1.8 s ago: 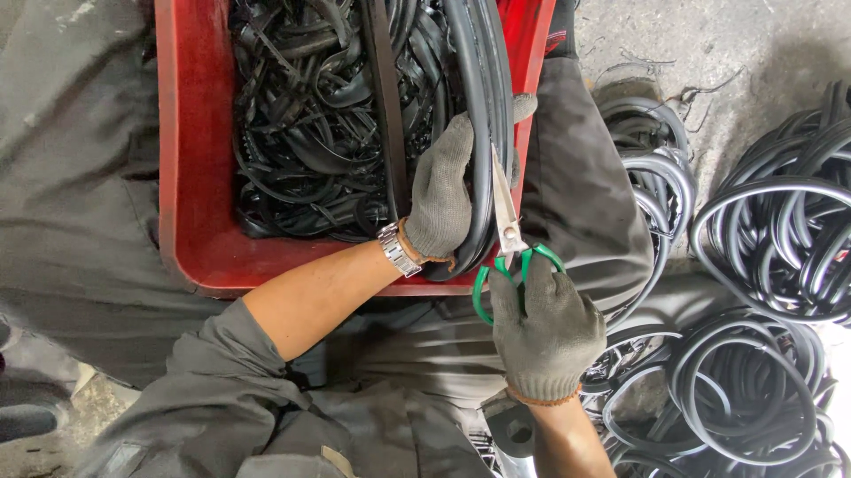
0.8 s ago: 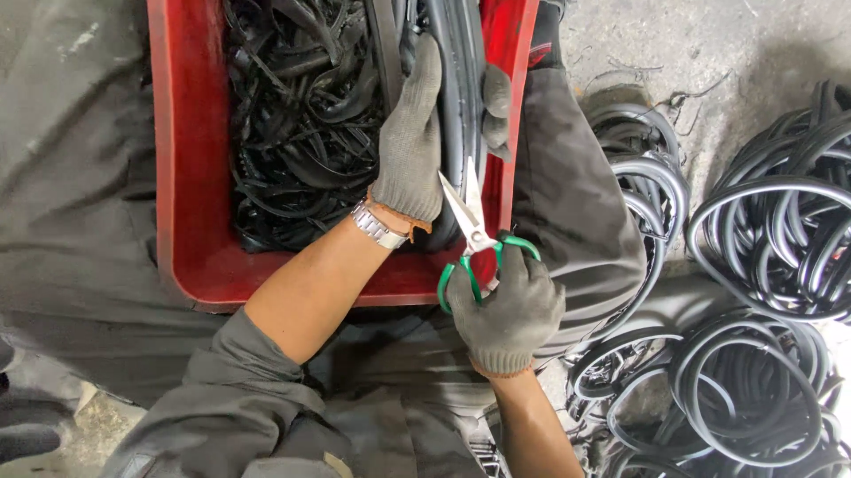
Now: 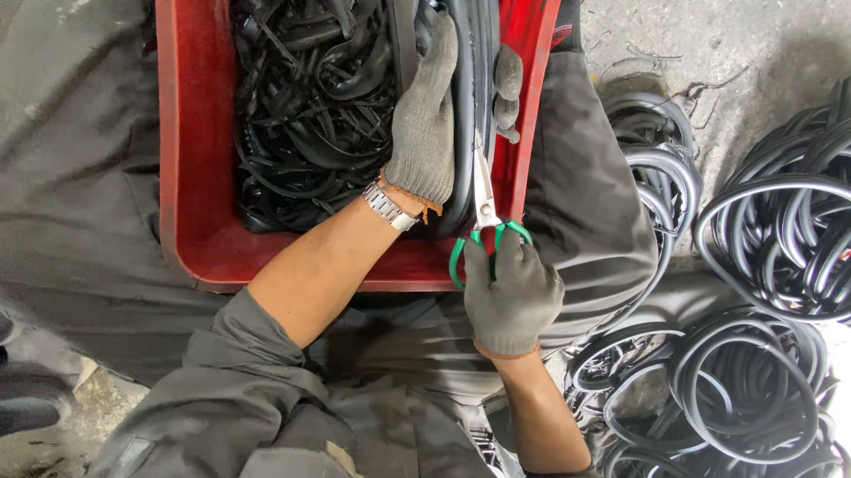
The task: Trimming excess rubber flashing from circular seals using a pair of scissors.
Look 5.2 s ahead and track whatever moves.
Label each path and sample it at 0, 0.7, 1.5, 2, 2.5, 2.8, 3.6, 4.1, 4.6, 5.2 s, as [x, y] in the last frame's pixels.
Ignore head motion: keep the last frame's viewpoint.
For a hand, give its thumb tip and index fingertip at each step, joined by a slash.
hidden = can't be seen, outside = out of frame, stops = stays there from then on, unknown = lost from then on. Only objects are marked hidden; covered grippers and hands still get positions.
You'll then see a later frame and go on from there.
green-handled scissors: [487, 211] [488, 252] [486, 230] [487, 221] [493, 192] [497, 233] [486, 224] [524, 217] [494, 248] [496, 230]
black circular rubber seal: [473, 100] [470, 108] [472, 108] [473, 106] [486, 91] [468, 109] [471, 104] [471, 119] [472, 122] [480, 119]
left hand: [439, 30]/[503, 65] [428, 45]/[514, 52] [433, 48]/[512, 46] [438, 49]/[514, 49] [444, 62]/[530, 76] [411, 28]/[504, 52] [425, 37]/[484, 56] [433, 44]/[495, 55] [425, 56]/[506, 79] [442, 61]/[517, 79]
right hand: [471, 241]/[500, 236] [474, 281]/[502, 271] [468, 259]/[503, 251] [470, 250]/[502, 252] [481, 230]/[517, 225] [483, 264]/[515, 242] [463, 253]/[504, 248] [502, 252]/[517, 247] [476, 279]/[508, 270] [481, 263]/[510, 262]

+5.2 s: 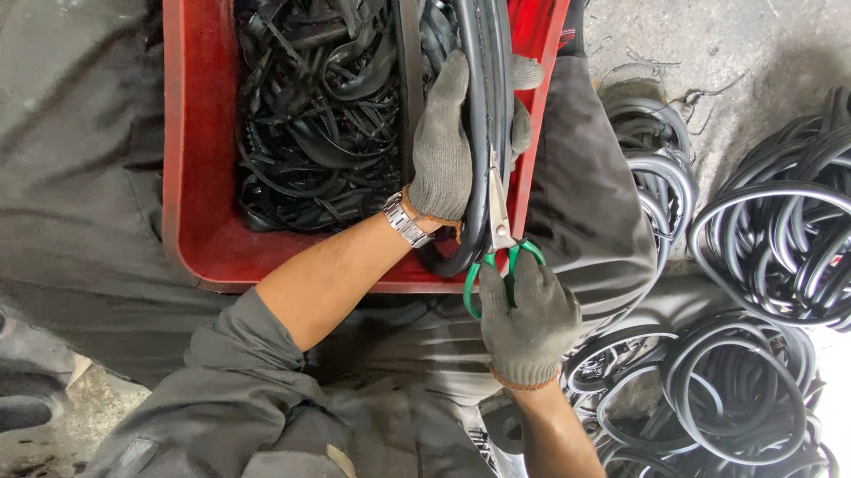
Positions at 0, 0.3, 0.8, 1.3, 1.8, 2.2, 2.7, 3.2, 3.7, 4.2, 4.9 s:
green-handled scissors: [500, 231] [527, 235] [493, 247] [477, 223] [480, 215] [479, 205] [501, 180] [482, 203] [499, 213] [494, 216] [495, 195]
black circular rubber seal: [489, 119] [482, 114] [500, 88] [469, 92] [471, 96] [469, 92] [475, 96] [484, 89] stops
left hand: [453, 60]/[526, 79] outside outside/[543, 30] outside outside/[489, 4] outside/[498, 20] outside/[503, 35] outside/[511, 55] [461, 12]/[526, 38] [464, 27]/[531, 32] [462, 29]/[521, 36]
right hand: [485, 263]/[514, 263] [509, 269]/[531, 249] [482, 273]/[506, 267] [460, 250]/[491, 245] [462, 241]/[492, 240] [462, 235]/[496, 233] [484, 216]/[508, 202] [462, 233]/[500, 225] [485, 242]/[511, 228] [475, 248]/[507, 243] [473, 228]/[511, 224]

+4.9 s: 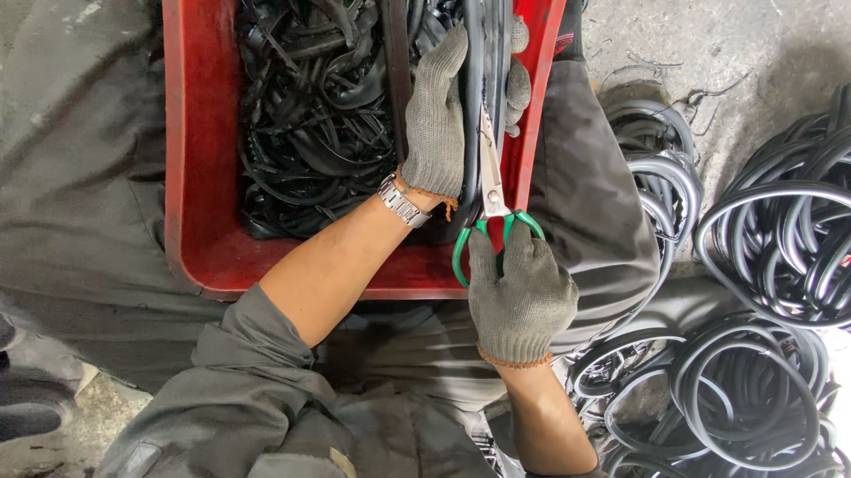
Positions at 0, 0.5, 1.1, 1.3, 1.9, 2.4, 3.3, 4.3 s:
green-handled scissors: [493, 198] [495, 178] [502, 149] [489, 184] [490, 220] [479, 200] [485, 161] [513, 105]
black circular rubber seal: [484, 96] [484, 91] [486, 87] [466, 96] [494, 82] [481, 83] [480, 75] [477, 90]
left hand: [454, 35]/[513, 40] [455, 40]/[516, 45] [456, 43]/[512, 45] outside outside/[541, 39] [449, 2]/[516, 48] [450, 8]/[514, 53] outside
right hand: [472, 231]/[510, 227] [474, 212]/[511, 207] [483, 192]/[521, 187] [474, 219]/[511, 208] [470, 247]/[508, 243] [459, 227]/[493, 225] [463, 194]/[497, 200] [500, 143]/[529, 139]

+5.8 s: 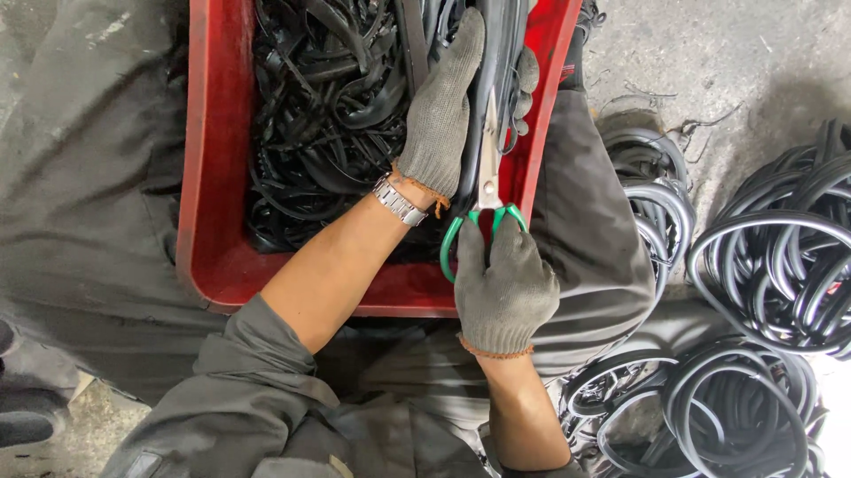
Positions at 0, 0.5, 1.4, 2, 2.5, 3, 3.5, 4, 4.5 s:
green-handled scissors: [488, 189] [521, 207] [444, 249] [441, 248] [456, 217] [487, 188] [479, 240] [452, 244] [440, 244]
black circular rubber seal: [492, 93] [485, 105] [439, 105] [431, 99] [440, 110] [463, 127] [527, 106] [457, 87] [441, 100]
left hand: [463, 20]/[529, 27] [457, 87]/[483, 64] [419, 86]/[402, 13] [405, 55]/outside [417, 87]/[404, 17] [424, 111]/[431, 52] [504, 25]/outside [445, 75]/[432, 19] [425, 64]/outside
right hand: [469, 220]/[501, 222] [520, 228]/[507, 214] [437, 281]/[452, 265] [433, 282]/[454, 260] [447, 255]/[463, 238] [481, 223]/[491, 208] [480, 264]/[478, 248] [449, 281]/[461, 258] [432, 279]/[449, 259]

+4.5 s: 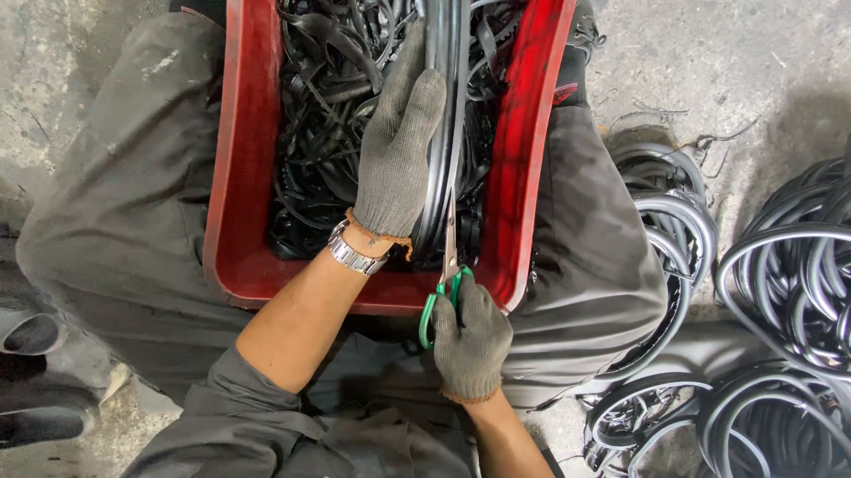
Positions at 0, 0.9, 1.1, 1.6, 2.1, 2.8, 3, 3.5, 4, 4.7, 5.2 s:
green-handled scissors: [451, 259] [463, 182] [472, 145] [494, 215] [490, 244] [456, 252] [456, 253] [471, 217] [495, 144] [475, 228] [489, 252]
black circular rubber seal: [447, 119] [433, 115] [440, 114] [487, 123] [520, 119] [460, 115] [459, 118] [462, 116] [468, 116] [493, 109] [498, 125]
left hand: [428, 86]/[418, 29] [426, 133]/[417, 81] [430, 144]/[419, 94] [445, 109]/[455, 102] [522, 45]/outside [448, 99]/[445, 58] [449, 95]/[450, 51] [451, 120]/[445, 84] [457, 153]/[456, 108] outside/[533, 26] [496, 95]/[506, 112]
right hand: [441, 293]/[459, 274] [460, 219]/[469, 212] [469, 182]/[479, 182] [499, 216]/[481, 209] [487, 250]/[472, 239] [449, 286]/[464, 265] [446, 286]/[461, 266] [460, 249]/[473, 243] [488, 186]/[497, 177] [478, 251]/[478, 240] [485, 282]/[476, 268]

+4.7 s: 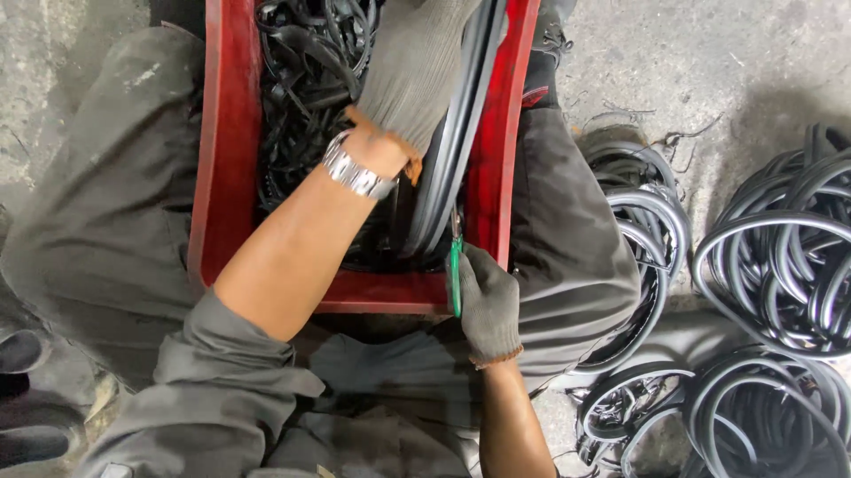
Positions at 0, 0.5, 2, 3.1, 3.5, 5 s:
green-handled scissors: [456, 234] [470, 255] [453, 160] [465, 257] [445, 267] [470, 185]
black circular rubber seal: [461, 119] [466, 133] [433, 139] [472, 143] [426, 148] [438, 146]
left hand: [482, 6]/[490, 46] [460, 106]/[474, 123] [420, 164]/[411, 110] [462, 95]/[479, 64] [406, 96]/[420, 81] [429, 148]/[427, 105]
right hand: [460, 255]/[460, 245] [467, 283]/[459, 271] [450, 186]/[460, 182] [467, 279]/[464, 266] [444, 299]/[452, 276] [469, 218]/[478, 207]

